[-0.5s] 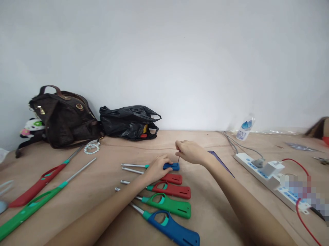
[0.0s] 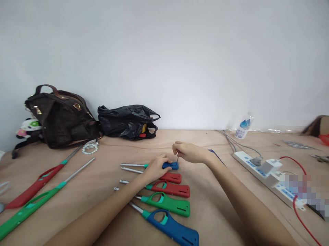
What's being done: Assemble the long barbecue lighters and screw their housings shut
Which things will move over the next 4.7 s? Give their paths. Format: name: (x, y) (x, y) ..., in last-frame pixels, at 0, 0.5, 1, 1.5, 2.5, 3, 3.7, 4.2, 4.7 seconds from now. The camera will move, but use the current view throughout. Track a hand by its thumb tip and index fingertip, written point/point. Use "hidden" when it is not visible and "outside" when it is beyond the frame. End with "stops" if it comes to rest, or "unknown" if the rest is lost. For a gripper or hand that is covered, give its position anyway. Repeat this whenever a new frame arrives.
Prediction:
small red-handled screwdriver: (178, 156) (178, 156) (177, 155) (178, 156) (180, 157) (183, 151) (189, 143) (189, 166) hidden
red barbecue lighter: (165, 177) (165, 177) (165, 177) (165, 177) (165, 177) (165, 177) (165, 177) (165, 177) (161, 171)
blue barbecue lighter: (164, 222) (164, 222) (164, 222) (164, 222) (164, 222) (164, 222) (164, 222) (164, 222) (165, 211)
left hand: (170, 168)/(172, 165) (170, 168)/(172, 165) (170, 168)/(172, 164) (171, 168)/(172, 166) (170, 167)/(173, 165) (170, 167)/(173, 165) (170, 166)/(173, 165) (171, 167)/(173, 165) (181, 223)/(176, 183)

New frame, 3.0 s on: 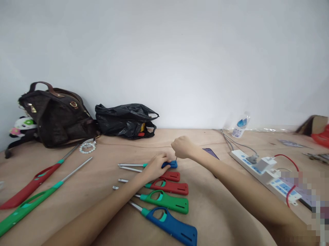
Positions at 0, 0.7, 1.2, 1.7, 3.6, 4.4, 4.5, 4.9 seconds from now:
small red-handled screwdriver: (182, 150) (187, 142) (187, 165) hidden (194, 166) (197, 162) (194, 164) (193, 168)
blue barbecue lighter: (162, 165) (162, 164) (163, 164) (160, 162) (165, 153) stops
red barbecue lighter: (164, 175) (164, 175) (164, 175) (160, 170) (164, 160) stops
red barbecue lighter: (161, 184) (161, 184) (161, 184) (161, 180) (164, 167) stops
green barbecue lighter: (159, 198) (159, 198) (159, 198) (159, 192) (164, 176) stops
blue barbecue lighter: (163, 219) (163, 219) (163, 219) (164, 209) (166, 188) (163, 190) stops
left hand: (169, 165)/(172, 164) (169, 165)/(172, 164) (170, 165)/(172, 163) (179, 220)/(175, 181) (178, 230)/(185, 206) (170, 192)/(178, 191) stops

